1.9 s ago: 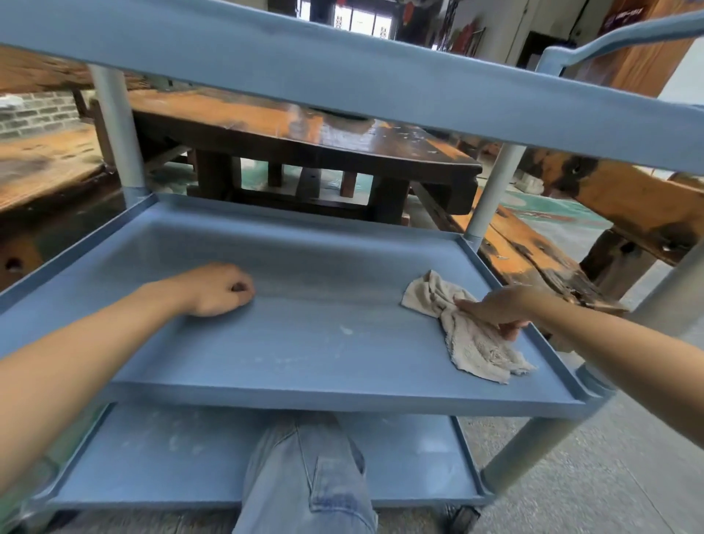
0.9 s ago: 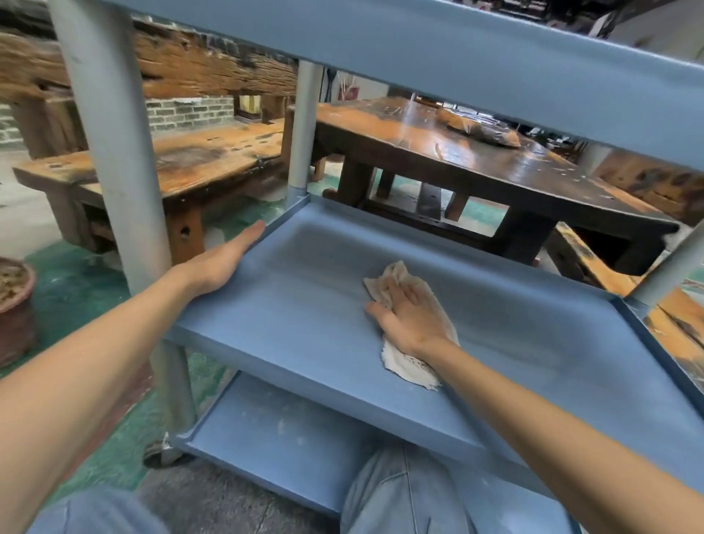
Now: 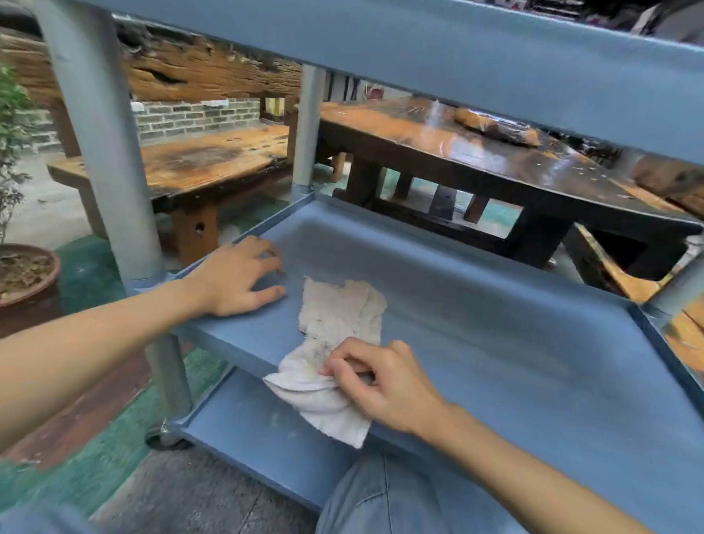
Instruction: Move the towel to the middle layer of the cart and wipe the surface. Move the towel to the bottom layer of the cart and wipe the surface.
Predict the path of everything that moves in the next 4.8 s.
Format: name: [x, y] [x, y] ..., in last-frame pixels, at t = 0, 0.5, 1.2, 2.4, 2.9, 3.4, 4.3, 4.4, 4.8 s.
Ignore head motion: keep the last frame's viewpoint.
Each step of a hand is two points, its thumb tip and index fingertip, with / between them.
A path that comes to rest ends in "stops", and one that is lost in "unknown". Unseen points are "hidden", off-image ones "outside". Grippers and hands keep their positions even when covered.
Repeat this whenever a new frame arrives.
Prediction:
frayed off-white towel: [330, 358] [457, 384] [614, 404] hidden hidden [482, 485] [394, 363] [370, 348] [341, 341]
left hand: [284, 291]/[281, 273] [464, 359]/[444, 334] [567, 411]/[571, 387] unknown
right hand: [337, 358]/[333, 367] [473, 414]/[499, 425] [581, 361]/[628, 376] unknown

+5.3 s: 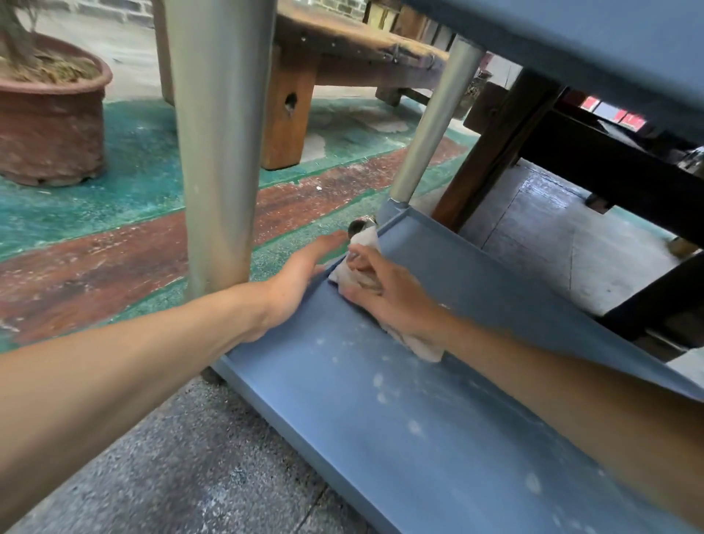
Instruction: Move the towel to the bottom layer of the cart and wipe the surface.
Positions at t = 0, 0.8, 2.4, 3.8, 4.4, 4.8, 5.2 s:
frayed off-white towel: [376, 295] [364, 375] outside [504, 360] [392, 438] [463, 504] [508, 483]
left hand: [350, 243]/[367, 268] [388, 323]/[355, 365] [510, 418]/[464, 413] [367, 304]/[328, 269] [424, 330]/[392, 330] [455, 420]/[415, 415] [483, 491]/[451, 414]
right hand: [343, 287]/[348, 251] [327, 387]/[360, 325] outside [472, 338]/[477, 322] [355, 426]/[399, 484] [433, 494]/[438, 420] [499, 473]/[484, 411]

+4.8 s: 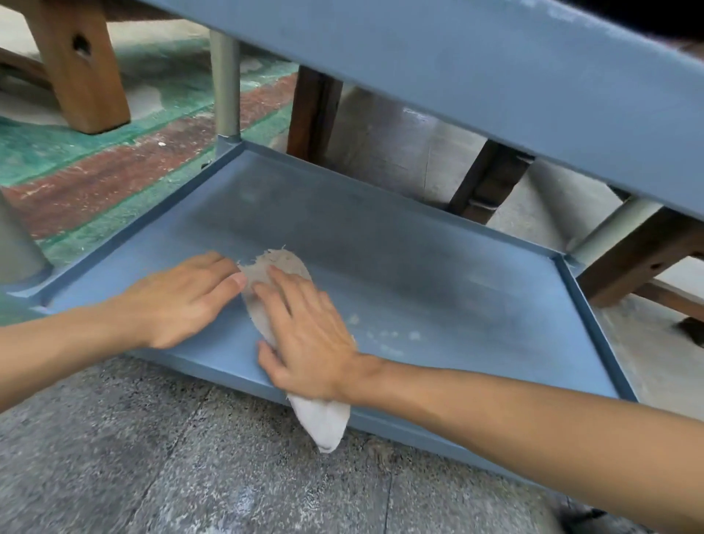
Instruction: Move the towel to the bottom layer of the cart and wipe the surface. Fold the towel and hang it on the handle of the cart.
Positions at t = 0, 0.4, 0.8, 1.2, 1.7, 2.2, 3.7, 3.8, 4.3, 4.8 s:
frayed off-white towel: [293, 341] [337, 324] [498, 328] [549, 373] [541, 421] [482, 368] [216, 497] [178, 509] hidden hidden
left hand: [244, 276]/[240, 294] [285, 320]/[286, 290] [329, 350]/[334, 308] [327, 354]/[324, 315] [329, 354]/[330, 309] [313, 368]/[328, 309] [193, 376]/[148, 425] [179, 367]/[116, 427] unknown
right hand: [267, 342]/[263, 293] [327, 318]/[313, 281] [480, 309]/[483, 293] [557, 357]/[607, 398] [557, 372]/[571, 397] [460, 317]/[484, 314] [191, 433]/[178, 431] [139, 474]/[127, 436] unknown

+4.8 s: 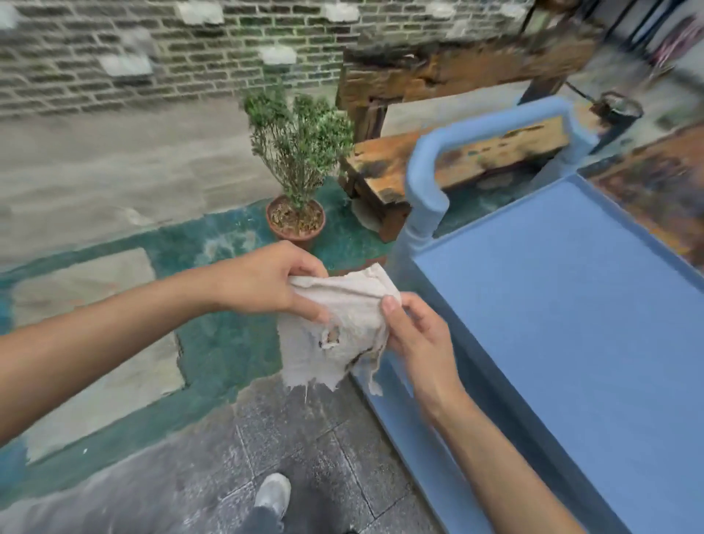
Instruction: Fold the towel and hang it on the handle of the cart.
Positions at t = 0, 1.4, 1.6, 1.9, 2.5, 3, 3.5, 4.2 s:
frayed off-white towel: [336, 325] outside outside outside outside outside outside outside
left hand: [335, 320]/[325, 304] [476, 46]/[464, 78] outside outside outside outside outside outside

